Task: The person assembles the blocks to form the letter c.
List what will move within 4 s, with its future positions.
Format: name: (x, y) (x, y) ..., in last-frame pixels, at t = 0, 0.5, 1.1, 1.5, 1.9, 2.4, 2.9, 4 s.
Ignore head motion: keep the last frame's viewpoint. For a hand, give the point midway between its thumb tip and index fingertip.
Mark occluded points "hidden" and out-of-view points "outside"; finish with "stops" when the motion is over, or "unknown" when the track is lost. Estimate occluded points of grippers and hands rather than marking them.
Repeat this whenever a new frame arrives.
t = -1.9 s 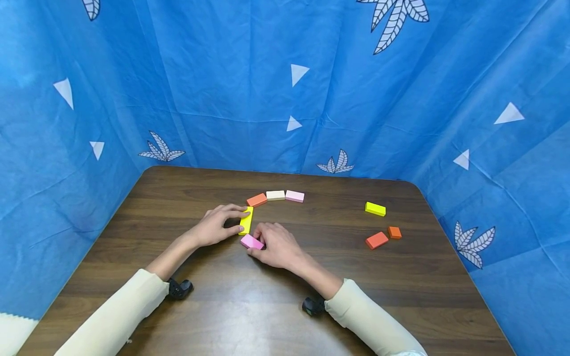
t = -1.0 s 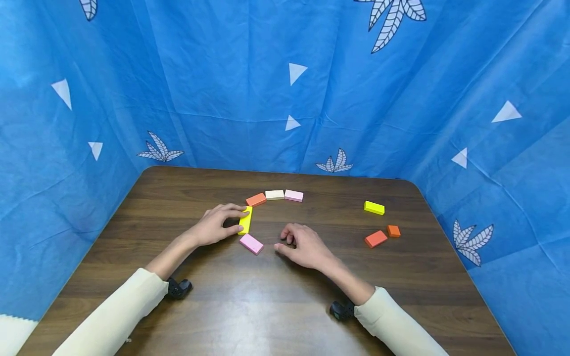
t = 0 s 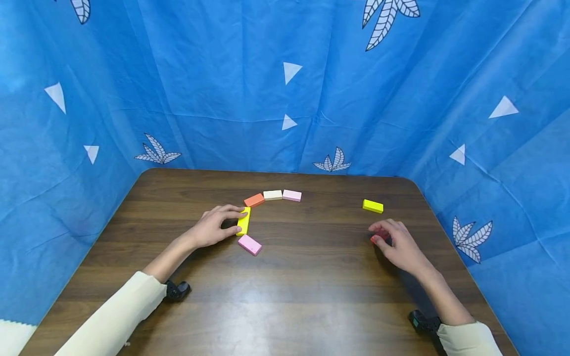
orange rectangular block: (376, 237) (378, 235) (377, 234) (369, 235) (362, 235) (353, 236) (343, 237) (322, 239)
right hand: (374, 237) (379, 238) (378, 237) (370, 238) (362, 238) (352, 240) (342, 240) (321, 242)

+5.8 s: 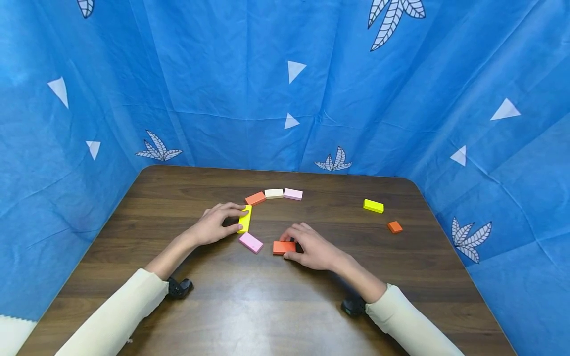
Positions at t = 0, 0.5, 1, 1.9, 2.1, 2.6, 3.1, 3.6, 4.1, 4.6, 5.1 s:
orange rectangular block: (284, 247) (277, 250) (274, 251) stops
right hand: (282, 252) (274, 254) (270, 255) (278, 254) (291, 251) (332, 229) (361, 211) (377, 206) stops

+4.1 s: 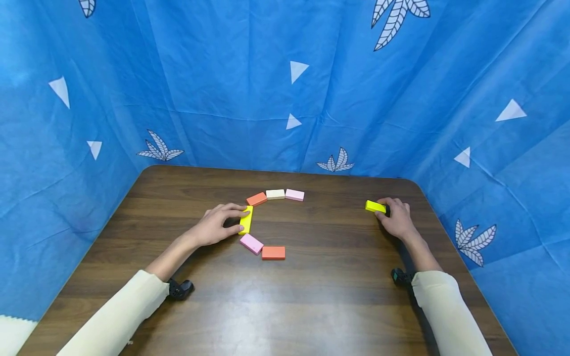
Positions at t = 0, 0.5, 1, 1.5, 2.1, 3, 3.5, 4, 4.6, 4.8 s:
yellow rectangular block: (376, 207) (376, 207) (373, 209) (370, 212) (367, 214) (363, 218) (360, 222) (355, 223) (347, 227) (344, 229)
right hand: (380, 208) (380, 208) (378, 211) (375, 213) (370, 216) (366, 221) (362, 224) (357, 227) (349, 230) (346, 232)

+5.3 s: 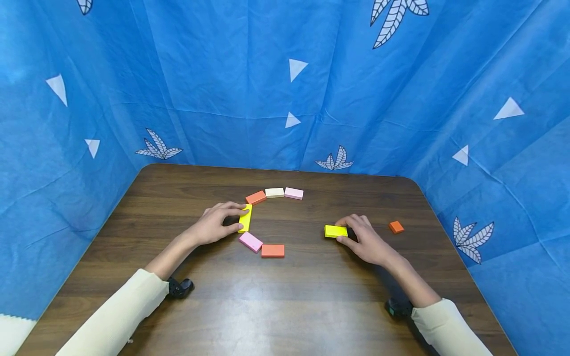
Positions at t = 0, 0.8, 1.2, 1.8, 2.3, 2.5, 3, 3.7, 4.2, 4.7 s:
yellow rectangular block: (336, 231) (325, 240) (320, 244) (312, 248) (305, 248) (302, 248) (299, 246) stops
right hand: (337, 234) (326, 244) (321, 249) (312, 253) (306, 253) (303, 252) (299, 250) (296, 249) (297, 248) (334, 240)

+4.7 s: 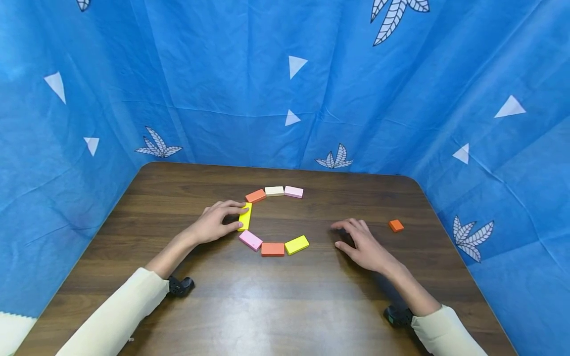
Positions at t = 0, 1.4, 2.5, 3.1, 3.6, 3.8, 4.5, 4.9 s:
small orange square block: (396, 225) (396, 225) (392, 223) (385, 222) (376, 222) (374, 221) (362, 225) (357, 226)
right hand: (333, 238) (397, 224) (394, 223) (386, 222) (377, 223) (375, 222) (363, 226) (357, 227)

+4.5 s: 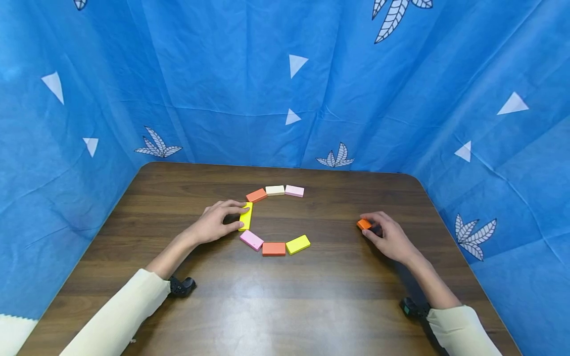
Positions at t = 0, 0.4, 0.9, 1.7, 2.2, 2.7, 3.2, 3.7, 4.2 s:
small orange square block: (363, 224) (358, 225) (349, 227) (335, 230) (329, 232) (322, 232) (313, 234) stops
right hand: (364, 225) (359, 227) (348, 229) (334, 233) (327, 235) (319, 236) (310, 238) stops

